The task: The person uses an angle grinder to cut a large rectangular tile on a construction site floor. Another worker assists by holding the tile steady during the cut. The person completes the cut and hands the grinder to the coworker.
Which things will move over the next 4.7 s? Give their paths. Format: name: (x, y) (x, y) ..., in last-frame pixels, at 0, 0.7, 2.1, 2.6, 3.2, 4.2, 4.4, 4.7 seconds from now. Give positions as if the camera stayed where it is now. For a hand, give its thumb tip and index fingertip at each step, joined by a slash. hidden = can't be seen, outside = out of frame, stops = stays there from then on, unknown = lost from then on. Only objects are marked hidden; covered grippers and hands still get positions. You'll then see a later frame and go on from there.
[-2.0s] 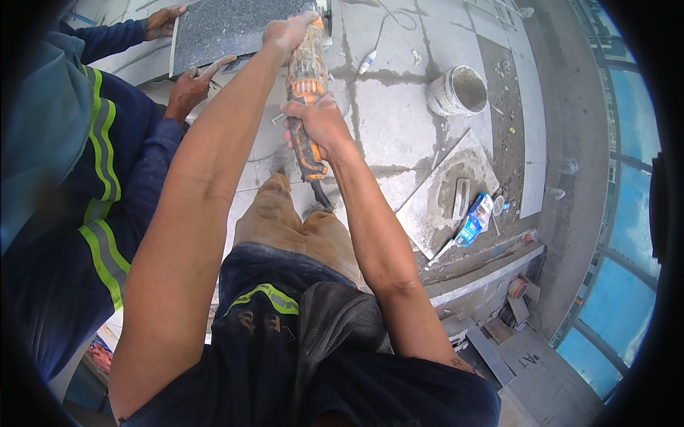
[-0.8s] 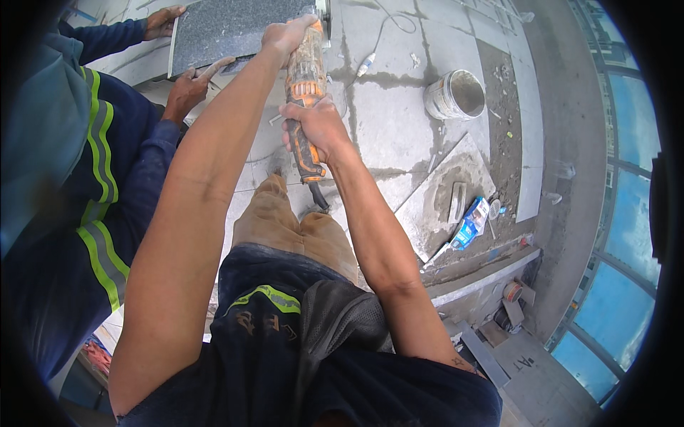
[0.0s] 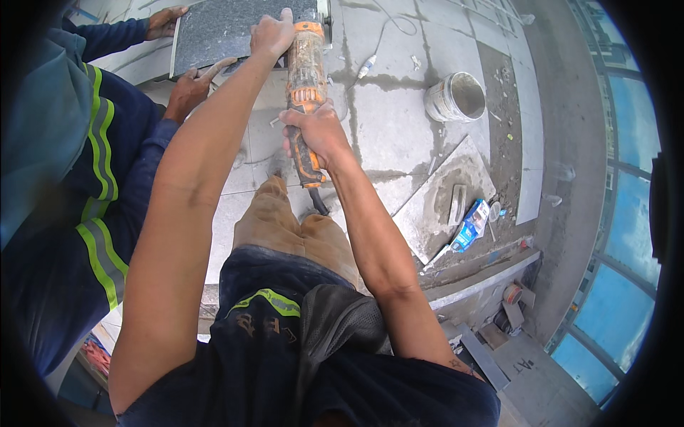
left hand: (296, 16)/(274, 22) (282, 51)/(267, 24) stops

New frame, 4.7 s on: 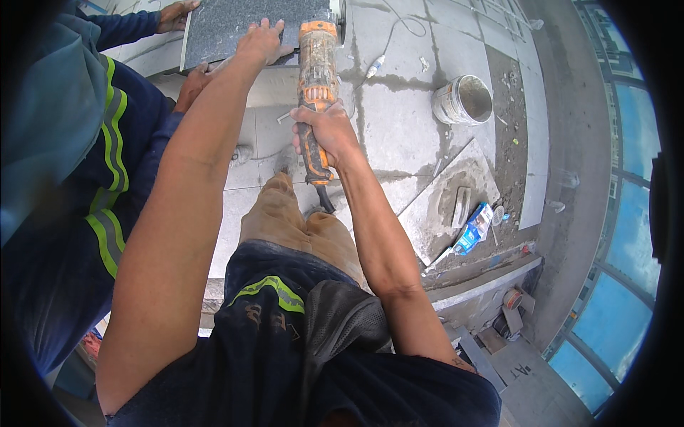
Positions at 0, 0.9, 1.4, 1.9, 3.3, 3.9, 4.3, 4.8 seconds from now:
orange angle grinder: (317, 91) (318, 91) (318, 95) (318, 88) (317, 91) (305, 74) (297, 73) (292, 90)
left hand: (288, 48)/(280, 21) (288, 48)/(280, 21) (288, 48)/(279, 21) (287, 49)/(279, 21) (285, 50)/(278, 23) (324, 7)/(307, 23) (315, 11)/(297, 25) (316, 26)/(265, 24)
right hand: (293, 112)/(302, 111) (294, 113)/(303, 113) (295, 117)/(312, 111) (295, 111)/(307, 109) (295, 111)/(314, 105) (287, 94)/(308, 88) (282, 93)/(306, 85) (275, 115)/(299, 108)

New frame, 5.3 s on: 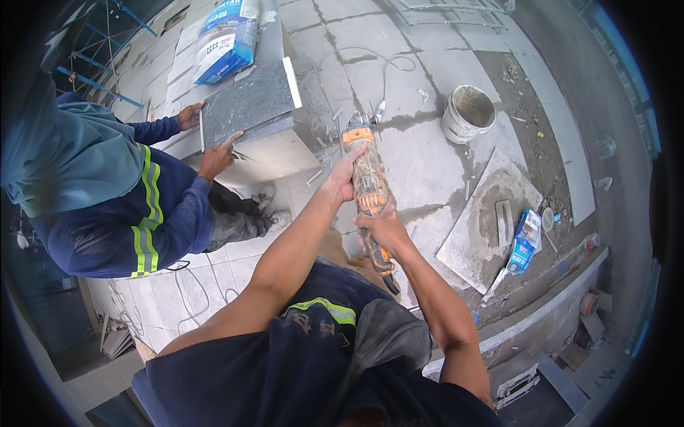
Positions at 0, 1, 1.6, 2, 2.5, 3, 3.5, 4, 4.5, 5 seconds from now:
orange angle grinder: (370, 192) (410, 87) (409, 9) (371, 26) (344, 21) (323, 10) (307, 5) (301, 23) (298, 28) (298, 30)
left hand: (361, 142)/(375, 153) (394, 35)/(418, 50) outside (321, 42)/(331, 22) (323, 52)/(318, 37) (338, 28)/(312, 27) (323, 19)/(303, 24) (309, 46)/(293, 45) (303, 52)/(288, 50) (303, 54)/(288, 52)
right hand: (353, 217)/(372, 203) (390, 122)/(410, 113) (426, 29)/(418, 16) (404, 25)/(384, 22) (369, 6)/(349, 12) outside/(315, 12) outside/(297, 7) (311, 11)/(292, 23) (309, 16)/(291, 27) (308, 17)/(291, 28)

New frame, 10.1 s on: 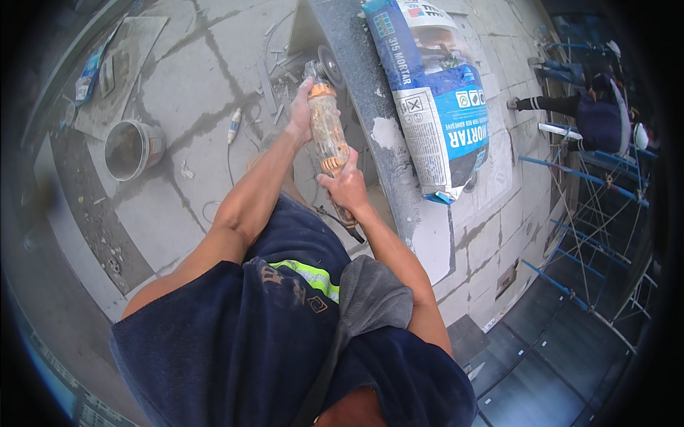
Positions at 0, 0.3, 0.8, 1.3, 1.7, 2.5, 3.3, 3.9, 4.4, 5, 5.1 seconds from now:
orange angle grinder: (329, 141) (326, 122) (326, 128) (329, 142) (327, 137) (327, 137) (326, 139) (326, 128) (331, 149) (329, 143) (328, 136)
left hand: (306, 77)/(333, 94) (302, 60)/(329, 77) (303, 66)/(329, 82) (305, 80)/(332, 95) (304, 74)/(331, 90) (304, 75)/(331, 90) (304, 76)/(331, 93) (304, 67)/(329, 83) (307, 86)/(334, 101) (306, 81)/(333, 95) (304, 75)/(332, 89)
right hand: (321, 176)/(344, 149) (317, 156)/(341, 131) (317, 163)/(340, 138) (319, 180)/(343, 152) (319, 170)/(344, 140) (320, 171)/(344, 144) (320, 176)/(343, 149) (318, 162)/(341, 137) (321, 186)/(346, 158) (322, 179)/(347, 153) (319, 170)/(344, 142)

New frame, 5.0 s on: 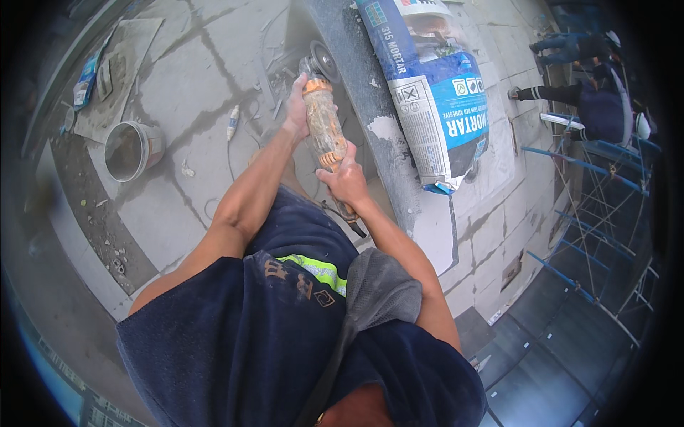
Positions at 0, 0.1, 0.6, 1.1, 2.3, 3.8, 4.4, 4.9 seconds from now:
orange angle grinder: (326, 136) (324, 128) (325, 129) (330, 149) (328, 142) (326, 123) (329, 143) (329, 146)
right hand: (320, 172)/(344, 146) (317, 163)/(341, 134) (317, 165)/(342, 137) (321, 184)/(346, 155) (321, 175)/(345, 147) (317, 157)/(341, 132) (321, 178)/(345, 150) (321, 181)/(345, 153)

